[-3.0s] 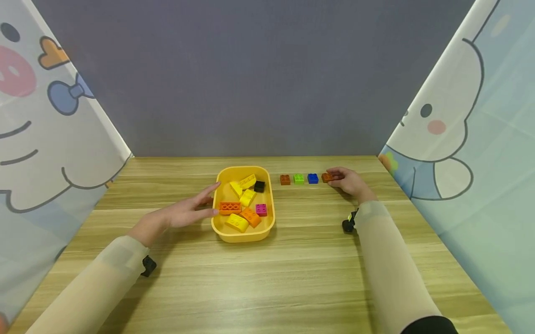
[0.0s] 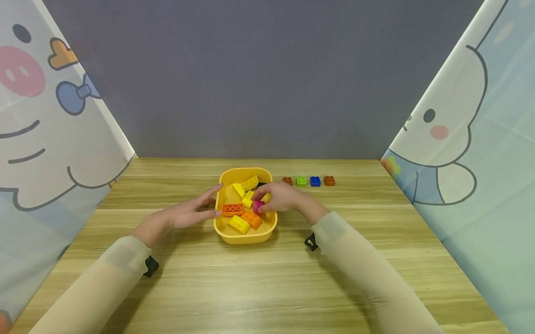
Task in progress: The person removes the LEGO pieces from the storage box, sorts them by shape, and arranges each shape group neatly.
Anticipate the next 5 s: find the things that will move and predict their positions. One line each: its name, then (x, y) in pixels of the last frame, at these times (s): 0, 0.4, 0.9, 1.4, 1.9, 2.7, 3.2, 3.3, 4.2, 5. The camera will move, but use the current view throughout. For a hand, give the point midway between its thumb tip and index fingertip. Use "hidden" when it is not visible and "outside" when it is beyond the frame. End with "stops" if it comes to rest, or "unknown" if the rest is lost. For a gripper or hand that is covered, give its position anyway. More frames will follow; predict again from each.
pink square LEGO brick: (258, 207) (260, 196) (274, 195) (300, 191) (337, 177) (352, 177) (347, 180) stops
right hand: (253, 209) (256, 198) (270, 197) (299, 193) (338, 178) (355, 177) (349, 180) (347, 179) (347, 179) (353, 177)

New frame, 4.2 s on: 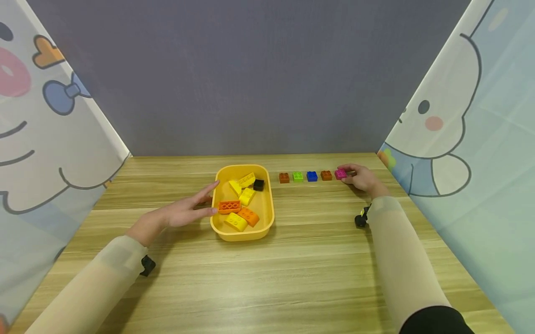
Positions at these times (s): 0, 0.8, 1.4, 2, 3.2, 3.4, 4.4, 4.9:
black square LEGO brick: (258, 185) (258, 185) (258, 185) (258, 185) (255, 184) (254, 183) (274, 177) (285, 178)
right hand: (343, 174) (349, 171) (312, 164) (257, 178) (248, 187) (247, 183) (270, 180) (281, 180)

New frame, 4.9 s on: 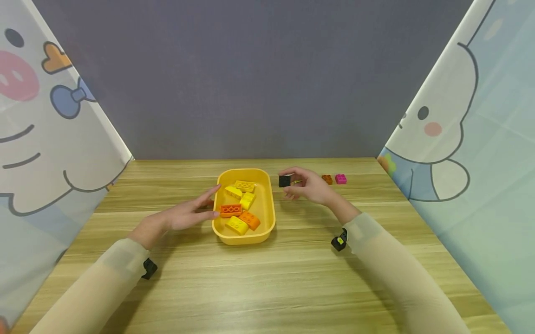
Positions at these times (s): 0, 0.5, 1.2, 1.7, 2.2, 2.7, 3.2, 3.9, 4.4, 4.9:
black square LEGO brick: (285, 181) (313, 179) (354, 177) (358, 183) (357, 182) (354, 179) stops
right hand: (281, 183) (313, 179) (357, 176) (364, 182) (363, 181) (360, 178) (360, 177) (360, 177) (367, 178) (357, 182)

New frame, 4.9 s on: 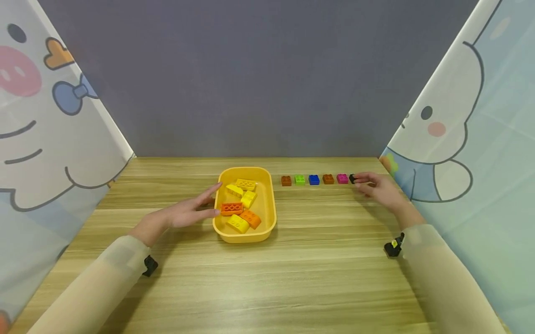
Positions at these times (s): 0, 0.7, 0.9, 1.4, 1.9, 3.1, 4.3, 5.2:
orange rectangular LEGO brick: (232, 209) (232, 209) (232, 209) (232, 209) (232, 209) (234, 207) (253, 192) (257, 190)
right hand: (359, 181) (313, 194) (295, 192) (249, 193) (235, 191) (232, 209) (249, 194) (252, 192)

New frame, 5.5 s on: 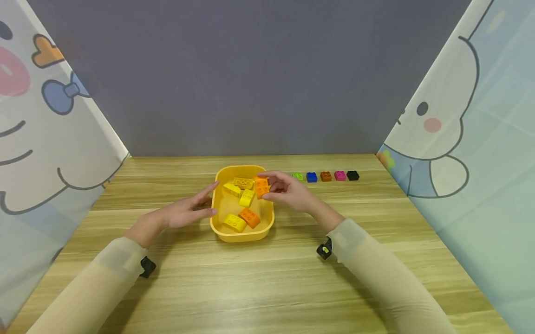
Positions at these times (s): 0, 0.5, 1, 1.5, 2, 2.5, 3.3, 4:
orange rectangular LEGO brick: (262, 187) (286, 188) (288, 199) stops
right hand: (259, 188) (285, 188) (285, 198) (284, 198) (281, 198) (282, 198) (288, 189) (259, 190)

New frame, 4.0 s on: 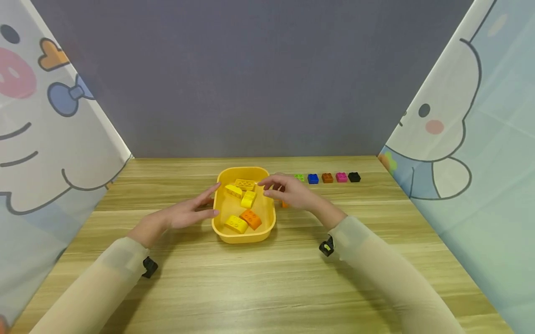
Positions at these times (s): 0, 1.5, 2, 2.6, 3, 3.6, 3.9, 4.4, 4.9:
yellow rectangular LEGO brick: (237, 224) (235, 222) (235, 219) (234, 209) (241, 196) (276, 185) (293, 186) (304, 193) (302, 198)
right hand: (260, 191) (231, 225) (231, 221) (229, 210) (237, 197) (274, 186) (292, 187) (304, 193) (302, 198)

